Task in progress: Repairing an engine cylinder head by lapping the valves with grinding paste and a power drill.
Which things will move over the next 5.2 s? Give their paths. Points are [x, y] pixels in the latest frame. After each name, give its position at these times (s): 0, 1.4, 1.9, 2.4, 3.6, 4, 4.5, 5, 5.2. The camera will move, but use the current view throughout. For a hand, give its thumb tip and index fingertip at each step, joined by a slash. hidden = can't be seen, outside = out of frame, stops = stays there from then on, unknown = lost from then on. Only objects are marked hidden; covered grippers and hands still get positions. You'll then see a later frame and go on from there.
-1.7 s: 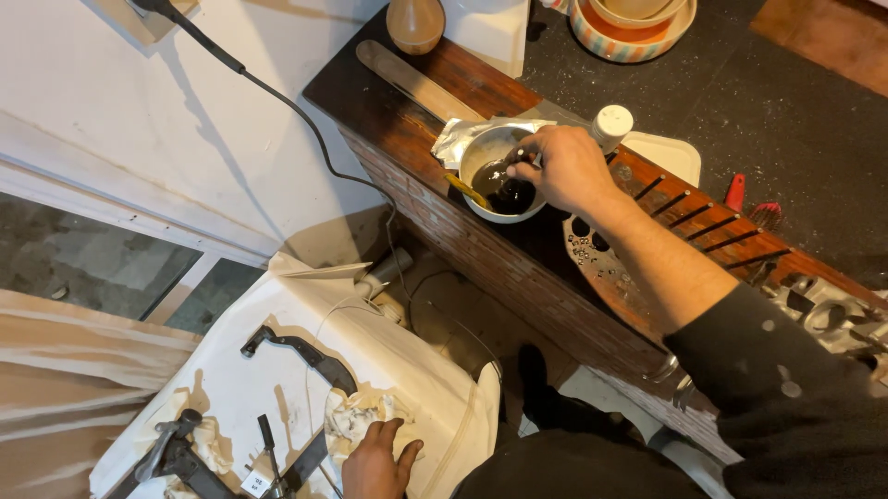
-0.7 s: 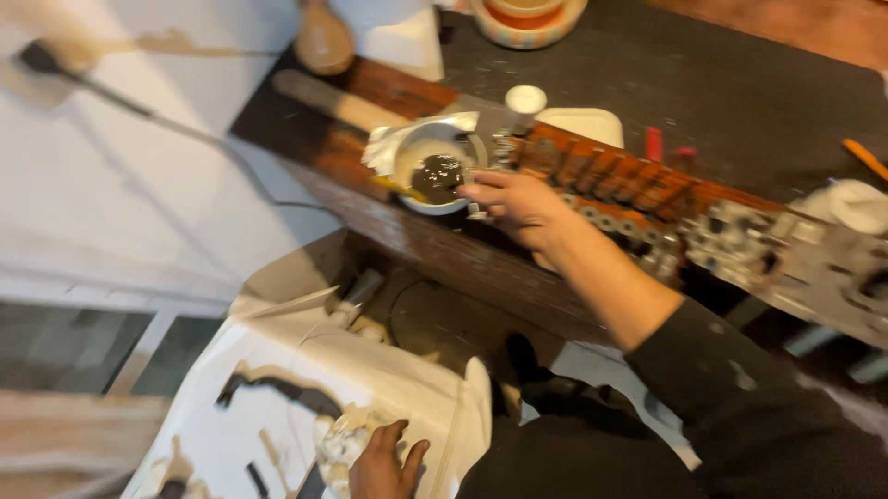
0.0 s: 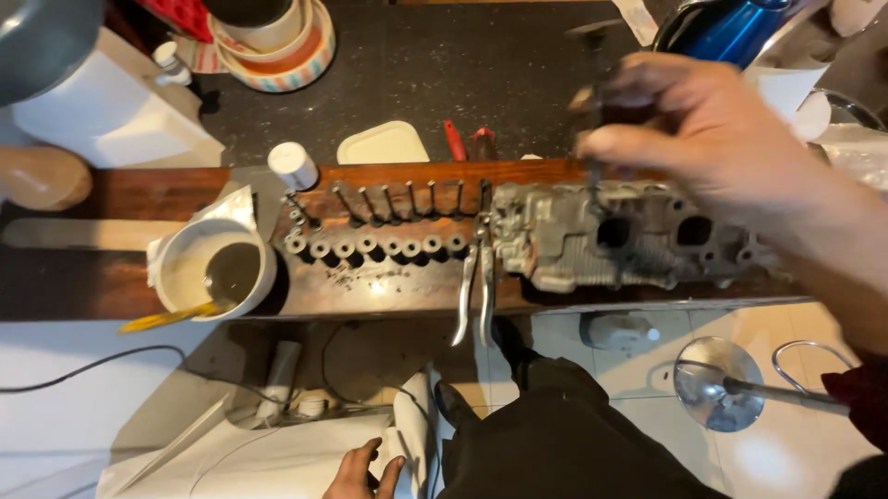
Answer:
dark metal engine valve: [597, 104] [611, 162] [600, 176] [610, 162] hidden hidden hidden hidden hidden
right hand: [590, 151]/[571, 112] [624, 173]/[621, 177] [615, 190]/[608, 194] [653, 185]/[610, 147] unknown

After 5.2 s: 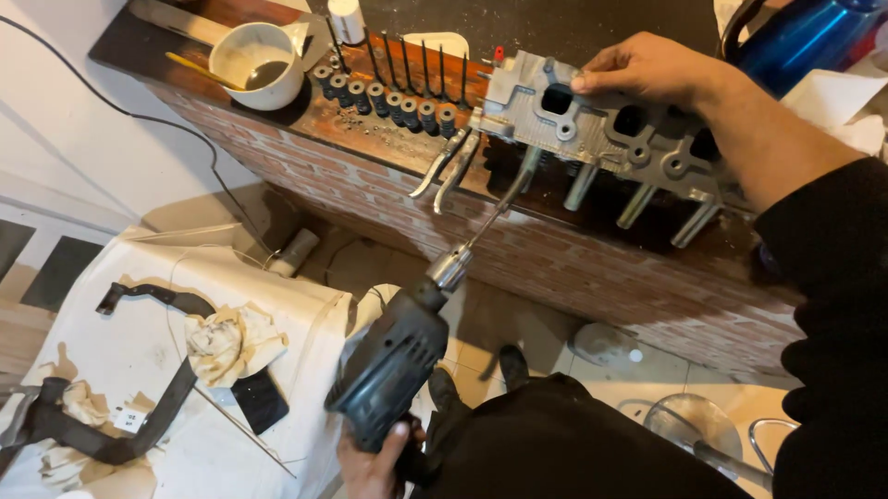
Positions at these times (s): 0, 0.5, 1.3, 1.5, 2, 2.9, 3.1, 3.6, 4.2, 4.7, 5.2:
black corded power drill: [391, 363] [413, 357] [414, 362] [435, 370] [462, 369] [473, 376] [473, 377] [472, 375] [474, 379] [474, 376] [480, 372]
left hand: [397, 431]/[386, 409] [423, 418]/[405, 397] [431, 423]/[397, 397] [459, 428]/[421, 407] [495, 425]/[445, 397] [506, 426]/[442, 390] [506, 429]/[441, 391] [507, 428]/[443, 391] [505, 429]/[443, 392] [509, 426]/[446, 389] [514, 423]/[452, 381]

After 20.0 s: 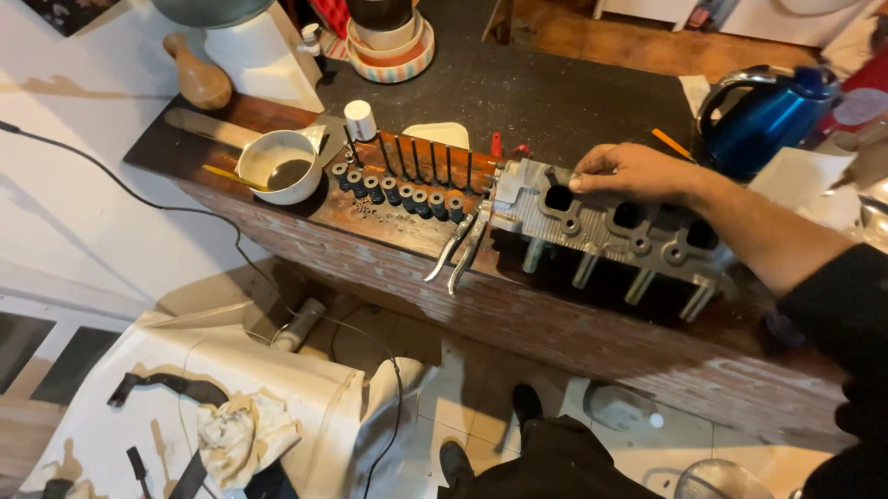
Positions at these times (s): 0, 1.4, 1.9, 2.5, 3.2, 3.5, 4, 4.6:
dark metal engine valve: hidden [583, 149] [534, 77] [264, 90] [263, 140] [267, 143] stops
yellow-handled paintbrush: [235, 177] [235, 177] [235, 177] [235, 177] [257, 167] [241, 167] stops
right hand: [581, 193]/[578, 189] [609, 123]/[586, 118] [564, 72]/[542, 61] [271, 117]/[273, 103] [266, 147]/[268, 145] [268, 145]/[271, 142] [274, 147]/[271, 143] [276, 148]/[269, 145]

